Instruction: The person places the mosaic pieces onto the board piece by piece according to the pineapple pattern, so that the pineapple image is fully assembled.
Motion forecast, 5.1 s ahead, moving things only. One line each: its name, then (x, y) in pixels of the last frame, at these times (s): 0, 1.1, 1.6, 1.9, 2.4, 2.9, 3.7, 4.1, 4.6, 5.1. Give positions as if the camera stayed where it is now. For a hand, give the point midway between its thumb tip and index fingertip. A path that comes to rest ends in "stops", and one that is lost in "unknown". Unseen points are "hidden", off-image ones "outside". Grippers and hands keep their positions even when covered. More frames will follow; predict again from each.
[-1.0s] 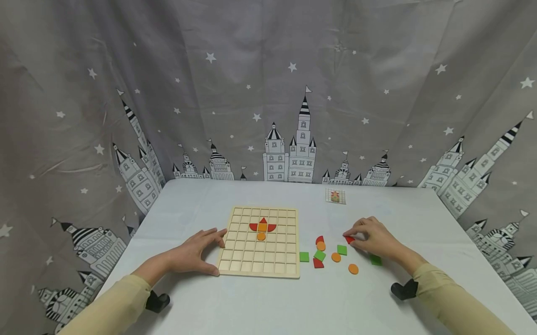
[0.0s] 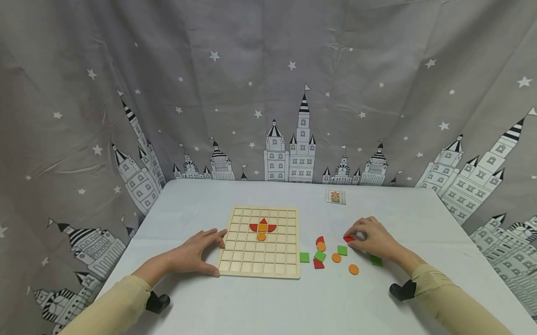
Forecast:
red quarter-circle mosaic piece: (350, 239) (349, 240) (349, 239) (350, 239) (354, 237) (354, 236) (353, 237) (354, 237) (336, 229) (279, 235)
right hand: (336, 241) (338, 239) (338, 239) (339, 239) (339, 237) (339, 237) (341, 236) (340, 236) (321, 231) (267, 233)

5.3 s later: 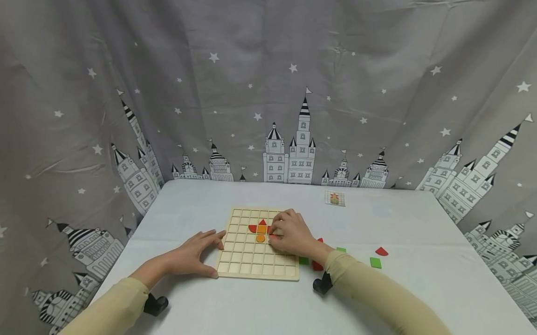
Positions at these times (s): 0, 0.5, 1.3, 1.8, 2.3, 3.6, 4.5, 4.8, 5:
red quarter-circle mosaic piece: (321, 240) (321, 240) (321, 240) (321, 240) (319, 242) (320, 237) (309, 232) (284, 232) (266, 233)
right hand: (261, 236) (258, 238) (269, 232) (305, 230) (313, 241) (313, 237) (302, 233) (277, 231) (260, 232)

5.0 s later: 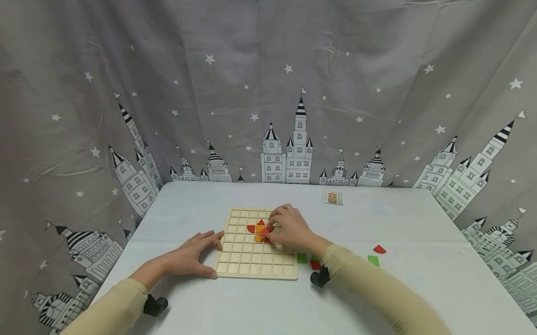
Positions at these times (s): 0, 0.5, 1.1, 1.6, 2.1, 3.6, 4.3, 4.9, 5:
red quarter-circle mosaic piece: (264, 233) (249, 237) stops
right hand: (258, 232) (245, 236) (244, 236) (243, 236) (260, 220) (331, 250) stops

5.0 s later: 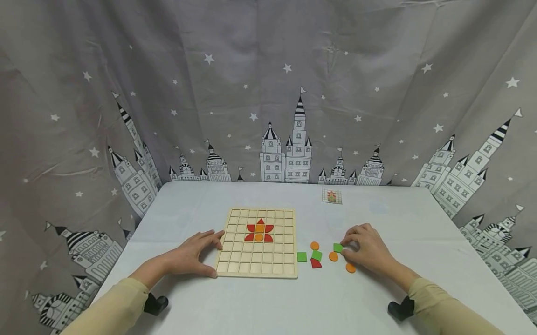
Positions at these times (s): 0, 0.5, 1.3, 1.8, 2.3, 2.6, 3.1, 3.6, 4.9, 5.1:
green square mosaic piece: (338, 248) (316, 234) (262, 245) stops
right hand: (331, 248) (309, 235) (256, 245) (252, 246) (253, 244) (268, 231) (297, 233) (308, 244) stops

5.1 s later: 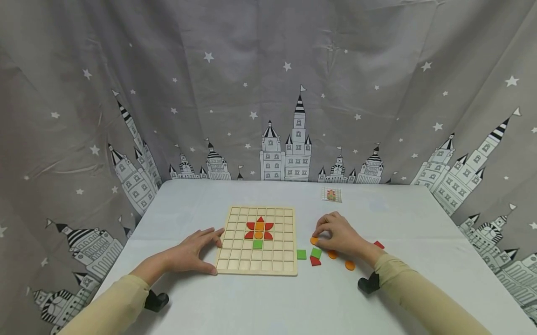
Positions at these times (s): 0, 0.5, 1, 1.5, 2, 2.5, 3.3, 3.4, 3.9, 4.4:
orange round mosaic piece: (314, 240) (305, 237) (274, 243) (268, 245) stops
right hand: (304, 241) (295, 237) (264, 242) (258, 243) (260, 244) (284, 226) (320, 240) (322, 243) (322, 252) (322, 251)

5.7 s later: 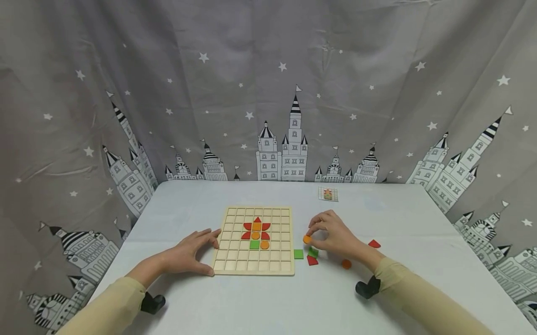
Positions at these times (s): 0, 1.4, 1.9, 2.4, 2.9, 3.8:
orange round mosaic piece: (307, 239) (244, 244) stops
right hand: (297, 240) (235, 243) (249, 230) (293, 226) (328, 254) (337, 262)

